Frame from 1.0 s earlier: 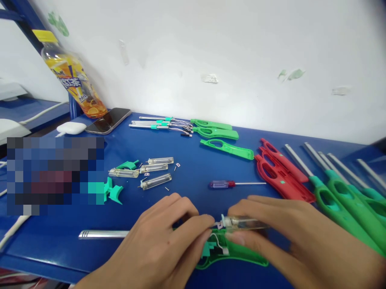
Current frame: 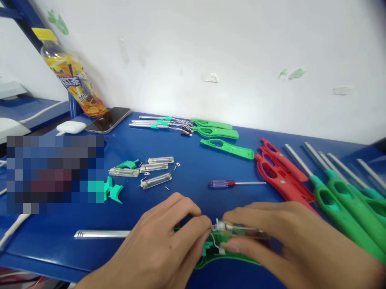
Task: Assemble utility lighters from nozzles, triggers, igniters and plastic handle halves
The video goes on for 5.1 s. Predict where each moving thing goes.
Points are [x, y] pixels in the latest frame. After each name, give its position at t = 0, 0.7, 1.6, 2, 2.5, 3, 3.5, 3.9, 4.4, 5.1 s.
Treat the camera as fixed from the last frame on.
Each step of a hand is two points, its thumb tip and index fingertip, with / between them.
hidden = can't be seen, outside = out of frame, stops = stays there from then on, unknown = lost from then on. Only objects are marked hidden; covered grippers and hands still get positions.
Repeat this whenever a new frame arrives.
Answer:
green utility lighter body with metal nozzle: [204, 250] [204, 250] [203, 248] [197, 246] [195, 246] [197, 245] [202, 248] stops
clear plastic fuel tank: [241, 230] [241, 233] [241, 232] [239, 227] [240, 228] [238, 233] [238, 237] [238, 238] [240, 238] [243, 237]
left hand: [203, 223]/[213, 230] [229, 240]/[223, 221] [201, 221]/[212, 232] [190, 219]/[204, 218] [171, 225]/[187, 234] [168, 226]/[193, 235] [187, 242]/[198, 246] [200, 246]/[190, 256] [197, 239]/[200, 248] [186, 235]/[204, 243]
right hand: [222, 235]/[235, 260] [218, 236]/[225, 258] [219, 234]/[221, 247] [222, 231]/[225, 242] [227, 230]/[226, 237] [228, 235]/[225, 247] [240, 241]/[229, 242] [244, 239]/[234, 247] [246, 235]/[239, 245] [247, 233]/[240, 244]

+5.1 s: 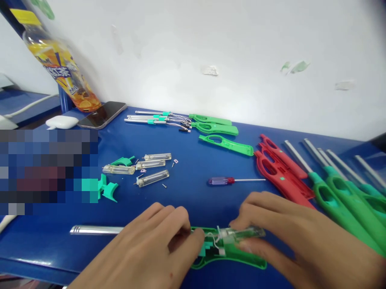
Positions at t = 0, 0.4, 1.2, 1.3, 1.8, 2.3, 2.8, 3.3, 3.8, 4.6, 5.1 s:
clear plastic fuel tank: [241, 234] [240, 237] [237, 241] [235, 241] [238, 243] [237, 242] [235, 244] [235, 242] [234, 242] [232, 243] [231, 242]
left hand: [183, 234]/[202, 242] [181, 232]/[202, 239] [177, 237]/[209, 239] [174, 235]/[208, 240] [190, 241]/[215, 242] [199, 255]/[215, 244] [197, 249]/[211, 245] [198, 256]/[214, 249] [192, 238]/[212, 252] [177, 240]/[212, 251] [188, 243]/[217, 248]
right hand: [245, 231]/[238, 241] [245, 233]/[236, 245] [243, 239]/[236, 263] [244, 240]/[237, 267] [245, 251]/[228, 245] [241, 237]/[238, 254] [243, 241]/[238, 258] [235, 239]/[226, 254] [230, 239]/[230, 269] [219, 242]/[217, 246] [235, 237]/[230, 249]

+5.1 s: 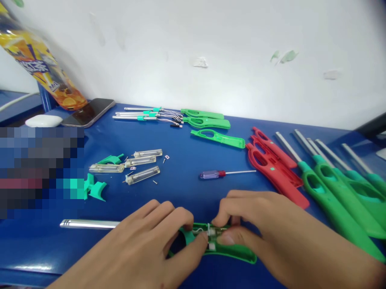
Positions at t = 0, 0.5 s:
left hand: [177, 238]/[207, 241] [187, 252]/[204, 241]

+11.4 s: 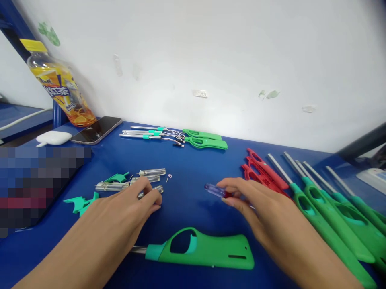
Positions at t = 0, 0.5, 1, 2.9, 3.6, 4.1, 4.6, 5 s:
green utility lighter body with metal nozzle: [178, 250] [178, 250] [178, 250] [179, 240] [188, 246] [169, 243] [166, 244] [166, 245]
green handle cover half: [208, 250] [208, 250] [208, 250] [200, 237] [208, 244] [187, 238] stops
screwdriver with purple and red handle: [227, 195] [261, 196] [259, 207] [333, 232] [312, 224] [254, 207] [252, 211] [249, 211]
small metal screw: hidden hidden [198, 225] [250, 243] hidden hidden hidden hidden
left hand: [134, 206]/[156, 203] [172, 223]/[182, 214] [180, 223]/[200, 230] [239, 238]/[260, 222] [226, 254]/[236, 242] [198, 244]/[210, 231] stops
right hand: [230, 195]/[216, 187] [249, 187]/[261, 153] [249, 197]/[271, 171] [333, 222]/[298, 201] [295, 213]/[269, 204] [238, 200]/[232, 184] [261, 194]/[230, 182] [251, 202]/[229, 181]

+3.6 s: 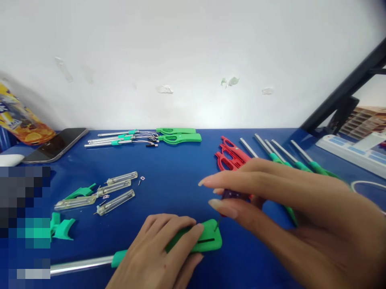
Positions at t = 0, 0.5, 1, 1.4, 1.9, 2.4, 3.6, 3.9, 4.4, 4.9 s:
green utility lighter body with metal nozzle: [160, 245] [139, 247] [136, 248] [135, 250] [134, 249] [136, 249] stops
green handle cover half: [180, 238] [158, 238] [157, 239] [157, 240] [156, 239] [158, 238] stops
screwdriver with purple and red handle: [229, 202] [191, 197] [182, 202] [178, 203] [181, 204] [187, 204] [185, 206] [184, 203] [187, 202] [181, 215]
left hand: [193, 244]/[204, 230] [167, 242]/[181, 225] [170, 243]/[182, 225] [169, 243]/[181, 226] [169, 242]/[181, 226] [171, 242]/[182, 226] stops
right hand: [215, 195]/[202, 191] [184, 192]/[169, 179] [194, 183]/[164, 177] [183, 193]/[163, 177] [195, 186]/[164, 176] [191, 195]/[170, 188] [190, 190]/[171, 182] [200, 182]/[174, 173] [192, 187]/[177, 183] [183, 217]/[175, 202]

